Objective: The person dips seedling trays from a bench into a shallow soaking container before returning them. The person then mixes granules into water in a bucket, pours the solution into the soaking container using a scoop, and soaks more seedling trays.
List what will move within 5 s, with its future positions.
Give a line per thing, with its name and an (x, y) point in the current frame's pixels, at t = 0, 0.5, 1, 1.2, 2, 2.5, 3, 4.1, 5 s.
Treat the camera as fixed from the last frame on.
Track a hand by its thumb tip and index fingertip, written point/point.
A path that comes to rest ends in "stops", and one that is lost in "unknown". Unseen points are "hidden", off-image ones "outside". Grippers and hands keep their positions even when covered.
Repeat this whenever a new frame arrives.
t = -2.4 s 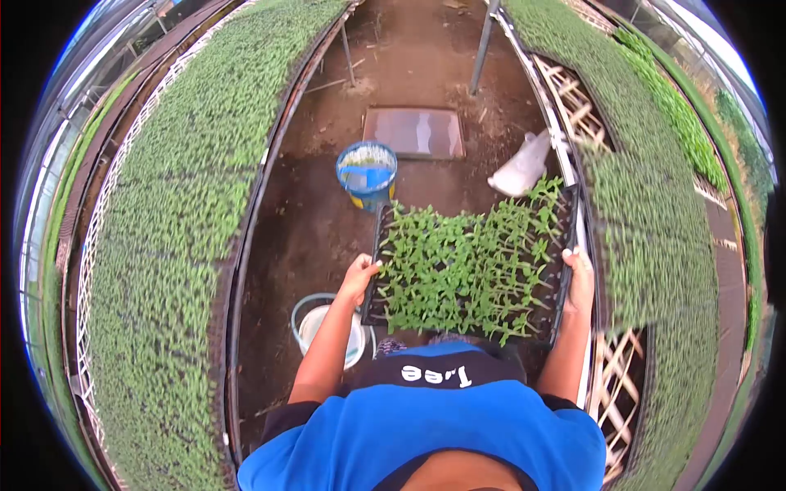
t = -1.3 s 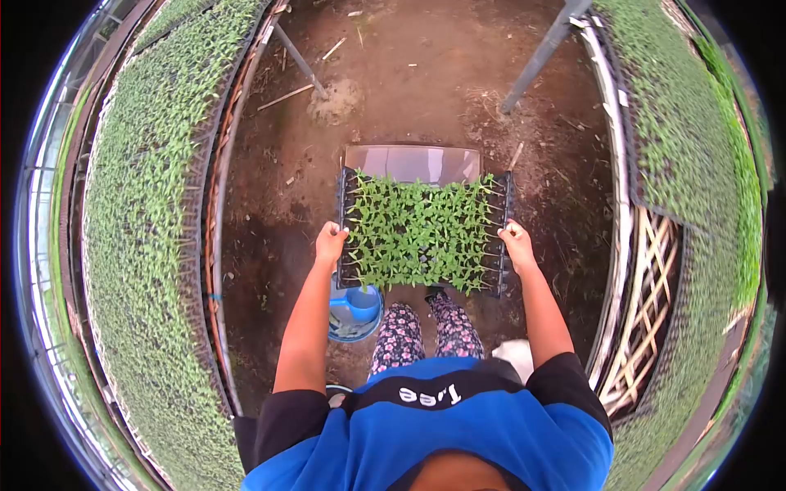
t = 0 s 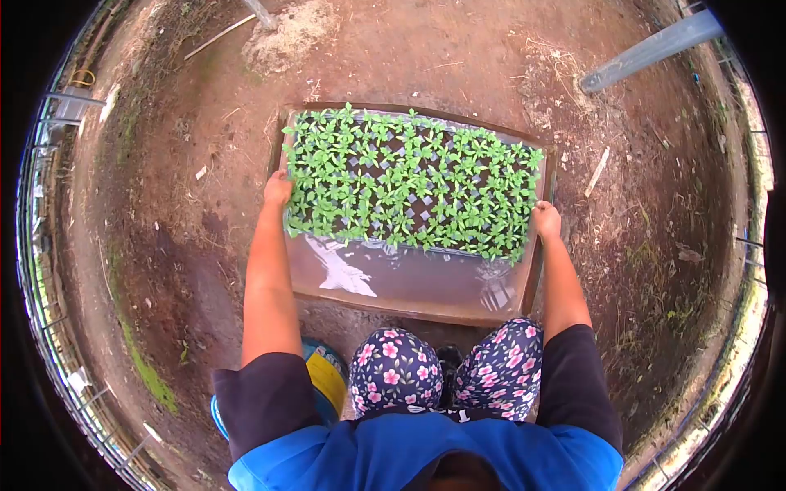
left hand: (294, 177)/(286, 172) (277, 181)/(279, 183) (279, 178)/(285, 182) (280, 176)/(287, 180) (283, 178)/(284, 180) (283, 176)/(280, 188) (282, 177)/(280, 190) (279, 177)/(279, 189) (307, 166)/(298, 173)
right hand: (535, 207)/(538, 205) (535, 221)/(535, 214) (531, 225)/(526, 215) (531, 225)/(526, 215) (529, 228)/(523, 217) (529, 226)/(526, 217) (529, 225)/(527, 217) (529, 223)/(527, 217) (527, 190)/(532, 200)

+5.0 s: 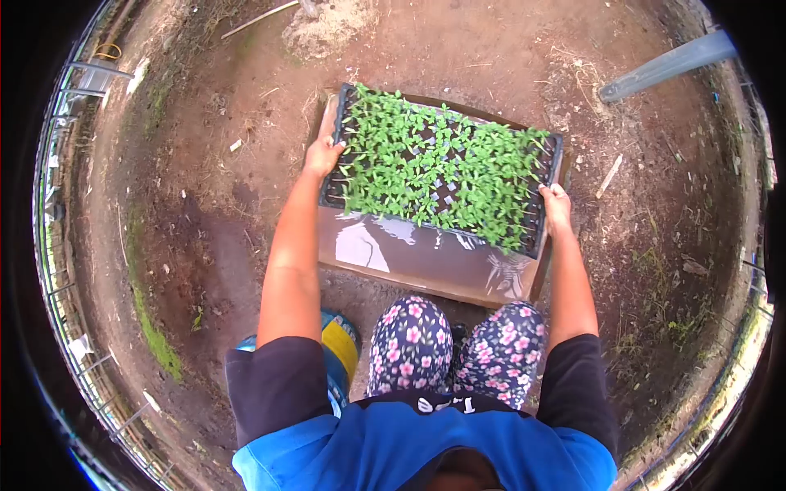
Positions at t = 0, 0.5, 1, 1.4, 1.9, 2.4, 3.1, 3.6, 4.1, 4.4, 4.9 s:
black seedling tray: (442, 172) hidden (457, 239) outside outside outside outside outside outside outside outside

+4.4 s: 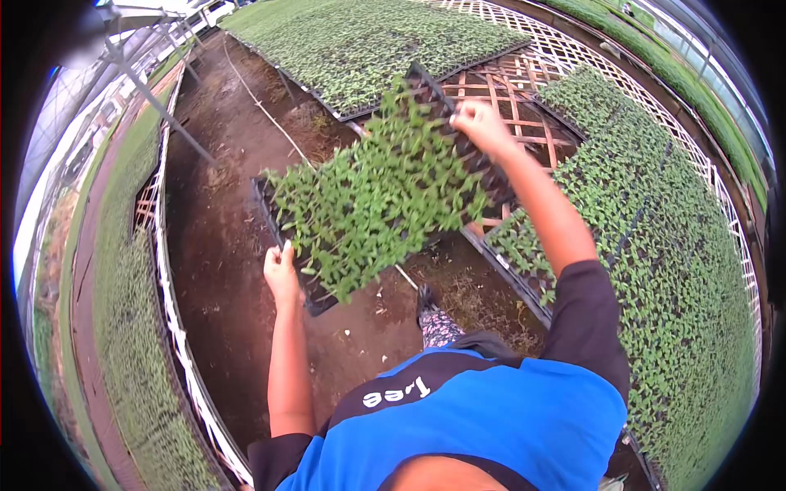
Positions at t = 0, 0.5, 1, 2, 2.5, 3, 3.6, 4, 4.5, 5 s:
black seedling tray: (378, 196) (441, 98) (442, 130) (451, 125) (466, 93) (517, 69) (521, 69) stops
left hand: (291, 243)/(286, 257) (389, 112)/(387, 115) (378, 133)/(377, 133) (425, 86)/(422, 87) (445, 60)/(440, 60) (502, 39)/(499, 38) (498, 38)/(499, 37) (363, 44)/(364, 41) (324, 107)/(327, 112) (333, 92)/(329, 96)
right hand: (454, 121)/(467, 125) (481, 43)/(485, 42) (501, 67)/(505, 69) (475, 123)/(475, 128) (489, 82)/(492, 87) (543, 61)/(546, 65) (554, 65)/(558, 65) (492, 99)/(496, 101) (416, 90)/(418, 91) (416, 107)/(419, 108)

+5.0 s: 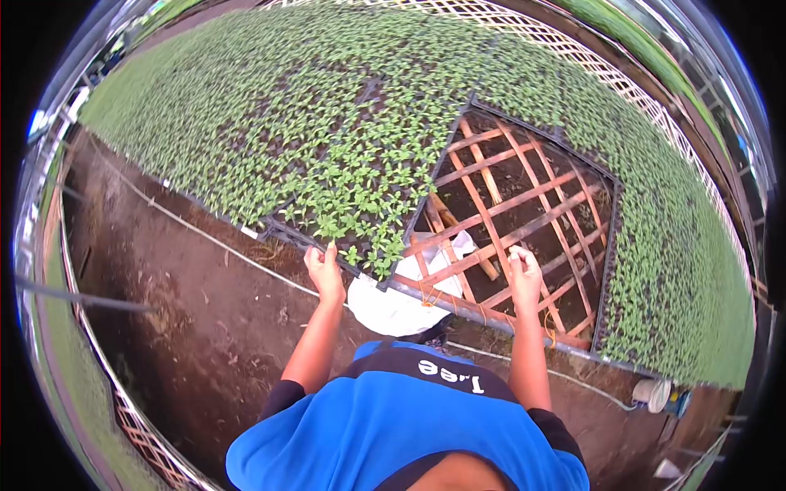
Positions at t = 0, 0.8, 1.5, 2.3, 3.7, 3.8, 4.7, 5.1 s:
black seedling tray: (371, 190) (380, 61) (577, 103) (664, 404) (676, 448) (678, 450) (689, 431) (687, 428)
left hand: (331, 243)/(328, 252) outside unknown
right hand: (514, 256)/(512, 252) (562, 392)/(562, 388) (557, 472)/(557, 468) (597, 479)/(595, 473) (672, 479)/(669, 483) (675, 479)/(673, 483) (692, 452)/(690, 454) (691, 447)/(689, 450)

